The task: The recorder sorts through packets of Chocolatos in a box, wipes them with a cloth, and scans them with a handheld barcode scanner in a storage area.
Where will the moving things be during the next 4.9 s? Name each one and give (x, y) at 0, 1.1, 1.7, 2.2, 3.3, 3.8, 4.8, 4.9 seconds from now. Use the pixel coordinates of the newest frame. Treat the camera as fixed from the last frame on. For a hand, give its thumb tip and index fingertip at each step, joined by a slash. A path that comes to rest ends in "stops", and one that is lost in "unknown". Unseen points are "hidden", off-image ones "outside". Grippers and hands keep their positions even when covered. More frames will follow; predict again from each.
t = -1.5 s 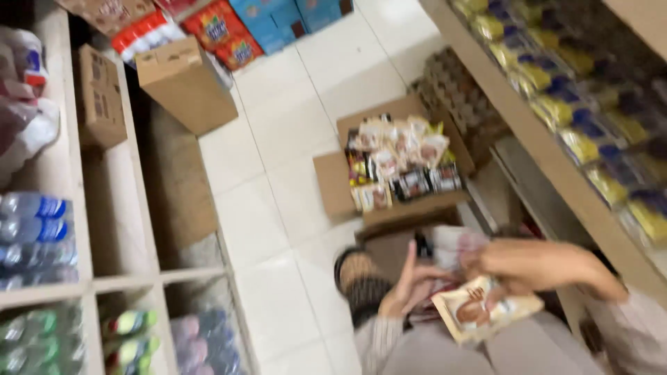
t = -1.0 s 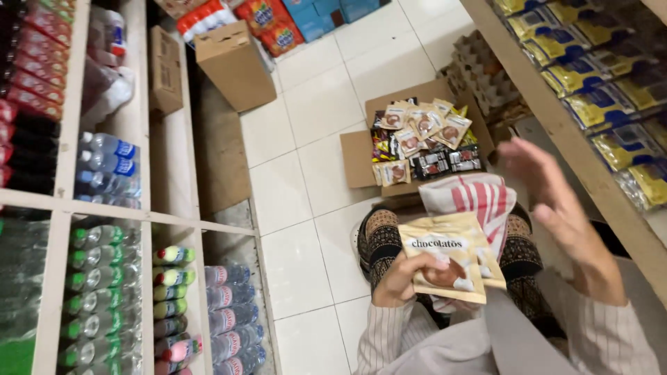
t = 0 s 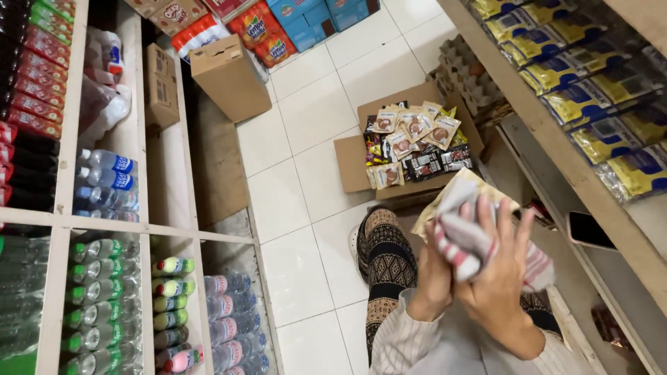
white cloth with red stripes: (485, 242) (448, 250) (472, 262) (497, 271) (521, 213) (527, 274) (500, 236) (503, 238)
cream Chocolatos packet: (482, 196) (444, 205) (437, 217) (486, 207) (474, 228) (460, 222) (462, 228) (465, 230)
cream Chocolatos packet: (438, 208) (410, 187) (405, 195) (414, 216) (449, 254) (416, 228) stops
left hand: (426, 229)/(456, 207) (393, 219)/(441, 199) (405, 221)/(431, 198) (406, 216)/(422, 187) (471, 245)/(488, 221) (427, 229)/(442, 203) (431, 227)/(447, 202) (433, 226)/(449, 204)
right hand: (456, 245)/(469, 209) (444, 267)/(435, 242) (463, 263)/(459, 244) (506, 233)/(519, 213) (508, 209)/(515, 178) (521, 271)/(537, 222) (497, 219)/(495, 223) (501, 216)/(498, 225)

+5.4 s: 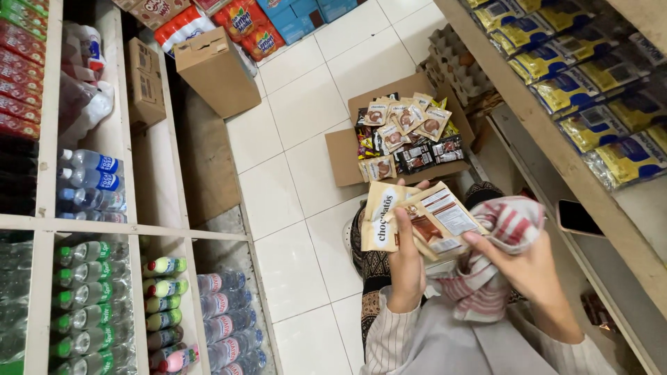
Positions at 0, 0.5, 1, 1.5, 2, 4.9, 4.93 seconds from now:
white cloth with red stripes: (495, 250) (471, 261) (491, 221) (503, 210) (511, 181) hidden hidden
cream Chocolatos packet: (442, 222) (438, 201) (466, 215) (469, 222) (471, 254) outside outside
cream Chocolatos packet: (388, 219) (393, 217) (440, 247) (433, 243) (414, 233) hidden hidden
left hand: (395, 209)/(403, 180) (426, 216)/(429, 199) (461, 231)/(471, 208) (452, 234)/(466, 215) (433, 227)/(443, 194) unknown
right hand: (472, 236)/(490, 211) (458, 258)/(456, 229) (471, 235)/(499, 183) (511, 176)/(493, 175) (534, 155)/(503, 161) outside outside

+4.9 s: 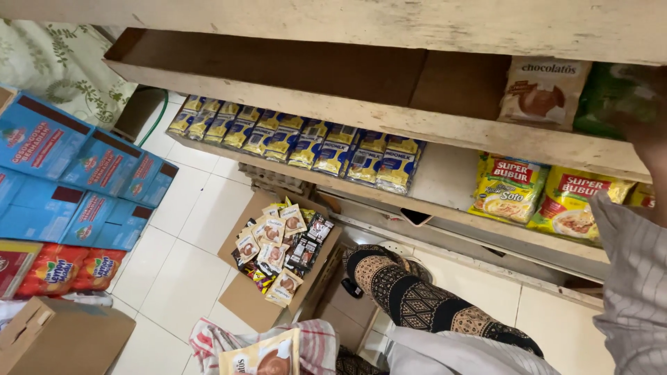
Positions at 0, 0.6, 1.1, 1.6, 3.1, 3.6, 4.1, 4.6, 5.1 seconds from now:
white cloth with red stripes: hidden hidden (318, 329) (370, 271) (355, 282) (332, 312) (363, 300) (367, 316) (380, 298)
cream Chocolatos packet: hidden hidden (302, 362) (356, 325) (313, 344) (334, 347) (314, 338) (326, 307) (318, 331)
right hand: (604, 115)/(621, 99) (509, 110)/(516, 73) (474, 181)/(466, 132) (381, 278)/(364, 275) (359, 269)/(352, 246) (345, 328)/(331, 300) (376, 303)/(367, 264) (361, 310)/(354, 292) (374, 270)/(362, 258)

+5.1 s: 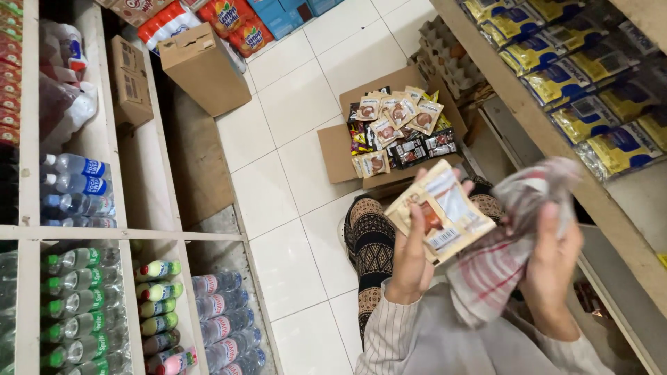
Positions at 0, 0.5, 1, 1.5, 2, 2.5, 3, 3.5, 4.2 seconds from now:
white cloth with red stripes: (511, 234) (461, 232) (517, 212) (466, 204) (511, 236) (475, 240) (472, 237) (520, 238) (534, 193)
cream Chocolatos packet: (440, 214) (464, 201) (441, 221) (431, 232) (434, 211) (415, 215) (420, 201) (427, 200) (462, 242)
left hand: (423, 203)/(434, 170) (437, 227)/(468, 182) (425, 220)/(437, 181) (439, 229)/(458, 197) (421, 219)/(441, 200) (383, 215)/(407, 179) (417, 221)/(410, 185) (414, 204)/(429, 177) (453, 235)/(468, 216)
right hand: (537, 208)/(521, 189) (456, 240)/(477, 197) (544, 180)/(567, 134) (452, 218)/(462, 180) (562, 183)/(548, 138) (509, 194)/(482, 191) (463, 228)/(463, 219) (532, 249)/(540, 196) (557, 136)/(541, 135)

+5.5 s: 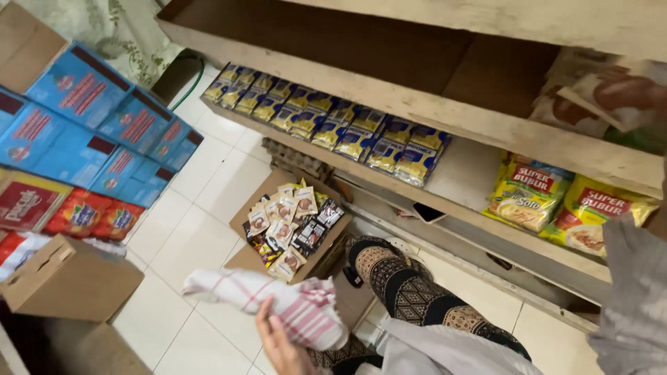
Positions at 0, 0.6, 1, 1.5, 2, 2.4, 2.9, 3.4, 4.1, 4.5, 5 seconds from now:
white cloth with red stripes: (279, 302) (274, 312) (273, 313) (283, 301) (277, 304) (272, 304) (285, 314) (282, 306) (265, 286) (268, 293) (268, 258)
cream Chocolatos packet: (621, 96) (582, 94) (599, 97) (622, 74) (627, 72) (568, 99) hidden hidden hidden hidden hidden
bunch of cream Chocolatos packets: (288, 264) (288, 264) (288, 264) (288, 264) (288, 264) (288, 264) (288, 264) (288, 264) (292, 261) (289, 248) (315, 273)
left hand: (274, 316)/(273, 297) (268, 323)/(264, 305) (263, 323)/(260, 306) (273, 310)/(272, 293) (266, 312)/(265, 295) (260, 314)/(261, 296) (270, 318)/(264, 305) (276, 303)/(264, 301) (262, 282)/(257, 286) (269, 290)/(273, 283) (293, 298)/(309, 273)
right hand: (617, 118)/(620, 112) (576, 125)/(595, 97) (615, 118)/(636, 117) (516, 94)/(528, 80) (526, 98)/(530, 70) (541, 62)/(562, 28) (446, 186)/(432, 170) (288, 300)/(286, 290) (291, 260)/(284, 255) (286, 243)/(291, 238) (310, 266)/(310, 261)

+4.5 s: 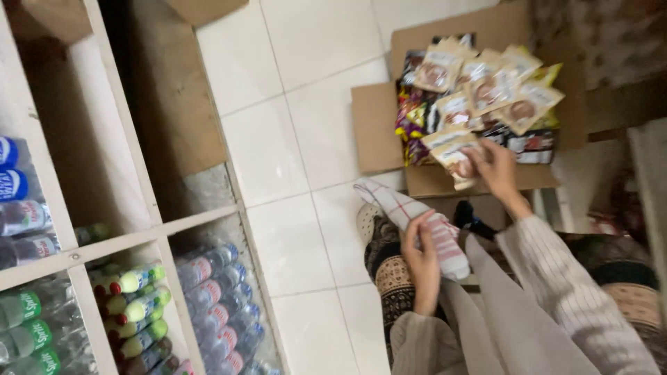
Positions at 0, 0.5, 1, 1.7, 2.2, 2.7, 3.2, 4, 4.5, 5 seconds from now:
white cloth with red stripes: (419, 224) (518, 254) outside outside outside outside outside outside outside outside
bunch of cream Chocolatos packets: (454, 152) (557, 331) outside outside outside outside outside outside outside outside
left hand: (425, 224)/(432, 215) (515, 352)/(541, 308) outside outside outside outside outside outside outside outside
right hand: (465, 150)/(474, 146) (582, 338)/(577, 318) outside outside outside outside outside outside outside outside

